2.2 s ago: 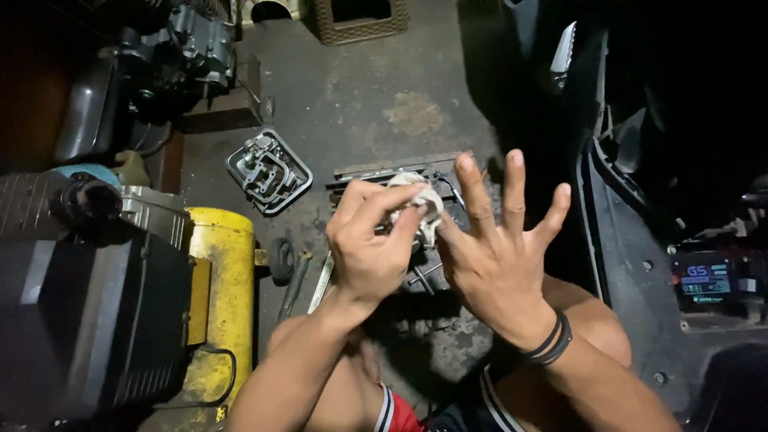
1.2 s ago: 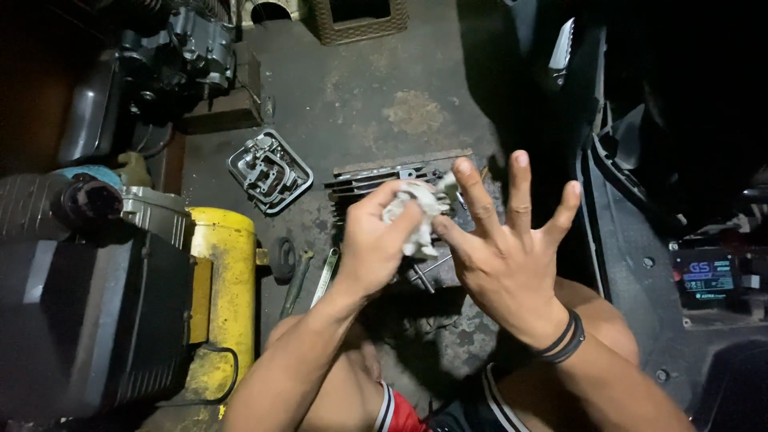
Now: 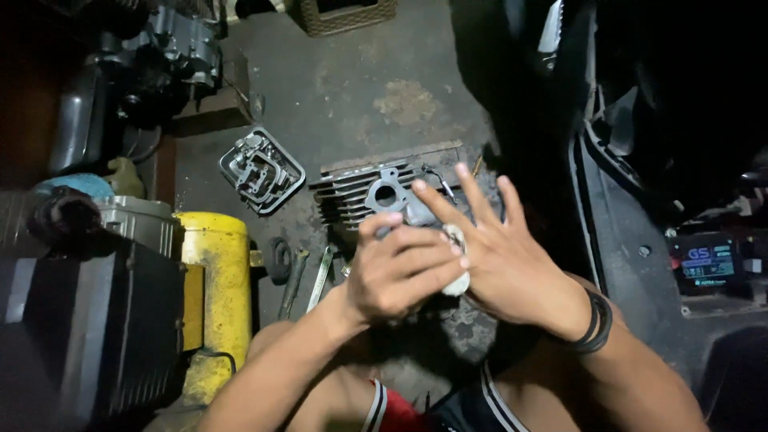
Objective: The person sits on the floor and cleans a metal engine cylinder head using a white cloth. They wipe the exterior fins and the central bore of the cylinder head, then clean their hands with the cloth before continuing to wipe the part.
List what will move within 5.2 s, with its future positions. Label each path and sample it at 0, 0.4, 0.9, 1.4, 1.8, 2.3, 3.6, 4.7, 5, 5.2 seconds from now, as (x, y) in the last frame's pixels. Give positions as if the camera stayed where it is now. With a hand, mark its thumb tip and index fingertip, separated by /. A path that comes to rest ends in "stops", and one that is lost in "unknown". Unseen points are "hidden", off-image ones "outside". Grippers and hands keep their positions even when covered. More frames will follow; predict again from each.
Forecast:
white cloth rag: (452, 262) (423, 271) (411, 250) (314, 173) (290, 189) (316, 218) (421, 229) (461, 183) (421, 201) (400, 194)
left hand: (451, 261)/(467, 262) (421, 278)/(447, 285) (427, 266)/(413, 256) (323, 175)/(312, 166) (277, 177)/(279, 168) (304, 196)/(320, 203) (385, 216)/(384, 216) (376, 187)/(358, 171) (383, 178)/(365, 165) (381, 177)/(365, 165)
right hand: (441, 265)/(404, 224) (439, 312)/(401, 243) (444, 305)/(396, 198) (528, 217)/(444, 174) (536, 162)/(519, 145) (449, 200)/(445, 165) (435, 223)/(413, 211) (466, 192)/(460, 193) (437, 220)/(429, 210) (412, 221)/(418, 208)

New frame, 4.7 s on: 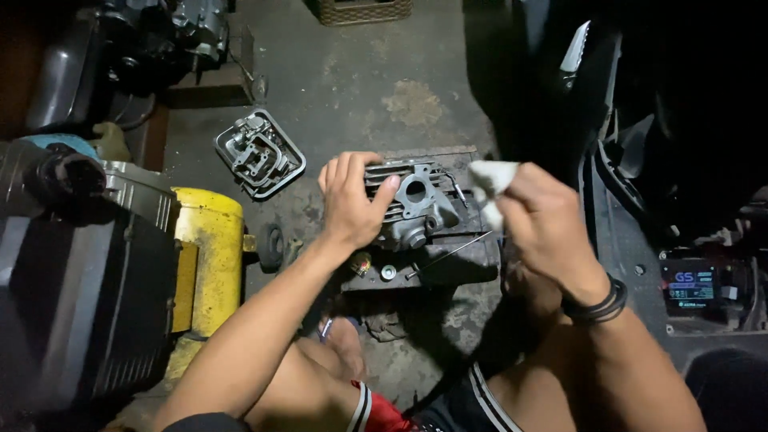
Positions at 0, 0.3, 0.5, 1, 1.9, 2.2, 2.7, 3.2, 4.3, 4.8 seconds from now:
white cloth rag: (492, 186) (444, 199) (425, 190) (424, 187) (423, 198) (422, 200) (470, 244) (425, 203) stops
right hand: (496, 195)/(489, 195) (459, 220)/(450, 210) (436, 219)/(439, 206) (418, 236)/(468, 213) (395, 231)/(465, 223) (396, 237)/(454, 221) (398, 211)/(426, 207) (406, 230)/(460, 238) (401, 232)/(441, 215) (414, 246)/(455, 210)

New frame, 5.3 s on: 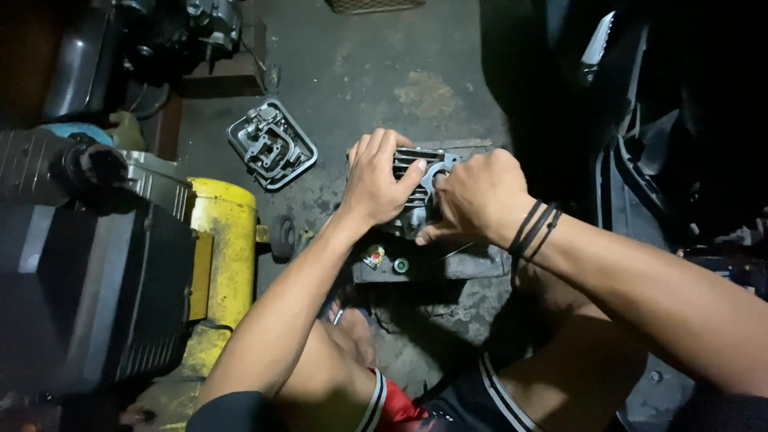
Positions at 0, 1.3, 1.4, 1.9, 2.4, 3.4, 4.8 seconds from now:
white cloth rag: (440, 182) (442, 179) (442, 182) (445, 178) (445, 178) (445, 178) (450, 274)
left hand: (425, 168)/(407, 151) (426, 165)/(410, 150) (426, 168)/(409, 151) (427, 165)/(409, 150) (426, 166)/(407, 152) (427, 166)/(408, 151) (414, 191)/(402, 173)
right hand: (422, 234)/(459, 195) (424, 230)/(455, 191) (429, 234)/(456, 192) (466, 191)/(480, 198) (471, 187)/(478, 195) (465, 184)/(476, 198) (444, 187)/(427, 263)

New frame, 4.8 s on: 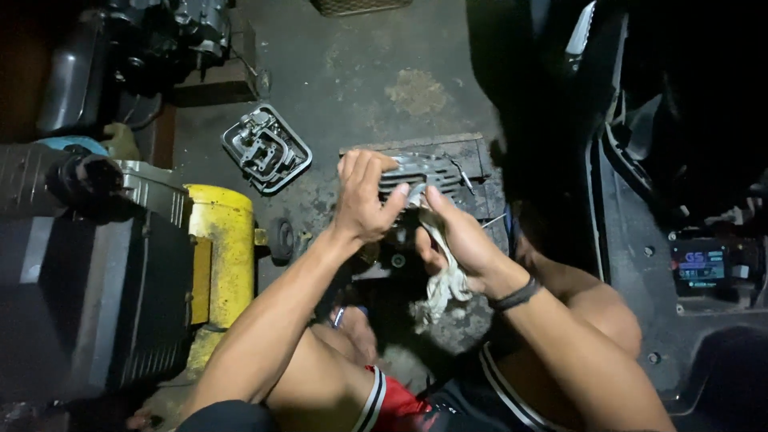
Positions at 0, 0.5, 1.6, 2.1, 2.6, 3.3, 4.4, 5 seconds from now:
white cloth rag: (443, 266) (437, 295) (427, 298) (419, 319) (420, 299) (406, 293) (429, 293) (419, 259)
finned metal cylinder head: (408, 192) (410, 197) (402, 197) (398, 205) stops
left hand: (405, 188)/(393, 170) (405, 216)/(392, 193) (404, 231)/(391, 208) (400, 240)/(388, 217) (402, 239)/(391, 215) (400, 237)/(388, 212) (403, 232)/(391, 210) (405, 222)/(393, 201)
right hand: (433, 182)/(420, 256) (422, 224)/(400, 235) (466, 220)/(446, 280) (484, 236)/(447, 294) (486, 227)/(448, 276) (476, 218)/(441, 247) (413, 273)/(428, 311) (411, 289)/(418, 234)

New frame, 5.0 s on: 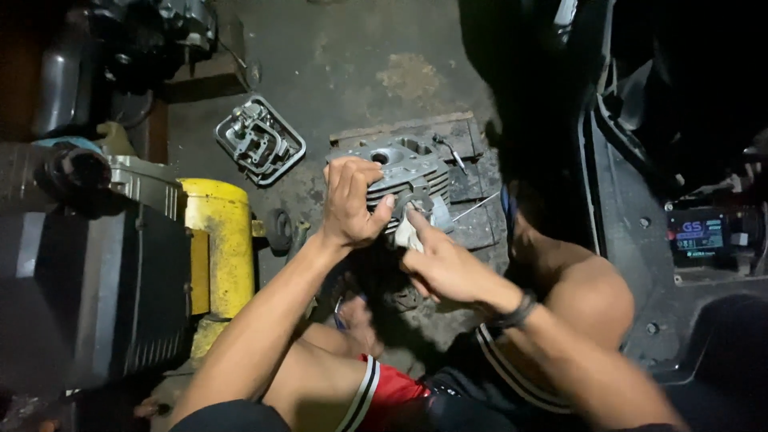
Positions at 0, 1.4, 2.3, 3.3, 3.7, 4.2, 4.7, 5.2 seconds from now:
white cloth rag: (409, 238) (496, 182) (496, 150) (518, 213) (513, 204) (511, 199) (515, 198) (540, 195)
finned metal cylinder head: (390, 185) (398, 177) (405, 169) (387, 141) (381, 137) (389, 137) (407, 129) (422, 128)
left hand: (392, 200)/(380, 180) (393, 166)/(381, 151) (405, 142)/(391, 129) (349, 105)/(348, 107) (340, 101)/(339, 107) (352, 94)/(350, 105) (377, 88)/(370, 98) (398, 86)/(388, 90)
right hand: (401, 267)/(408, 213) (434, 201)/(440, 210) (435, 160)/(446, 167) (539, 174)/(538, 219) (528, 186)/(530, 216) (526, 177)/(530, 221) (531, 195)/(538, 232) (556, 179)/(547, 232)

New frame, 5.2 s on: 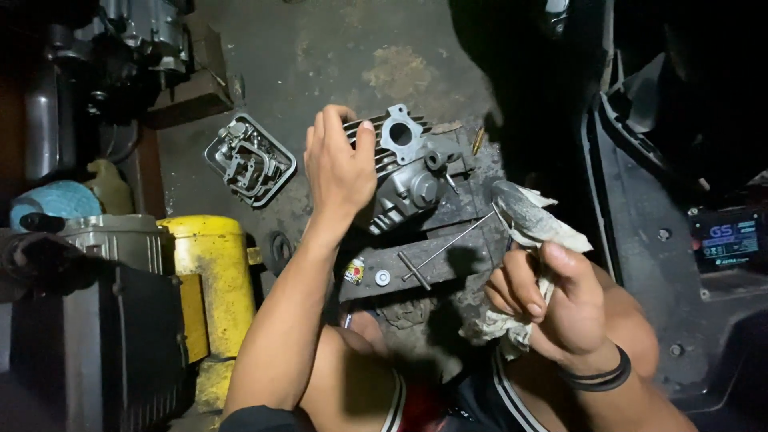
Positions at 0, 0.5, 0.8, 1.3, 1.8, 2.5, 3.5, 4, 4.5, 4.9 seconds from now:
white cloth rag: (526, 264) (494, 286) (481, 284) (477, 292) (444, 336) (442, 349) (448, 344) (451, 325) (446, 315) (440, 296)
finned metal cylinder head: (397, 167) (405, 199) (404, 208) (404, 211) (403, 225) stops
left hand: (364, 125)/(354, 127) (394, 173)/(387, 165) (403, 195)/(394, 175) (406, 212)/(411, 162) (421, 275)/(411, 193) (424, 290)/(414, 248) (421, 285)/(412, 240) (418, 280)/(410, 239) (417, 268)/(409, 231) (415, 265)/(408, 226)
right hand: (543, 246)/(536, 308) (512, 240)/(507, 310) (491, 240)/(485, 307) (483, 240)/(480, 310) (495, 236)/(471, 304) (484, 257)/(477, 314) (494, 248)/(477, 311) (488, 249)/(463, 326) (483, 245)/(453, 322) (449, 263)/(434, 336)

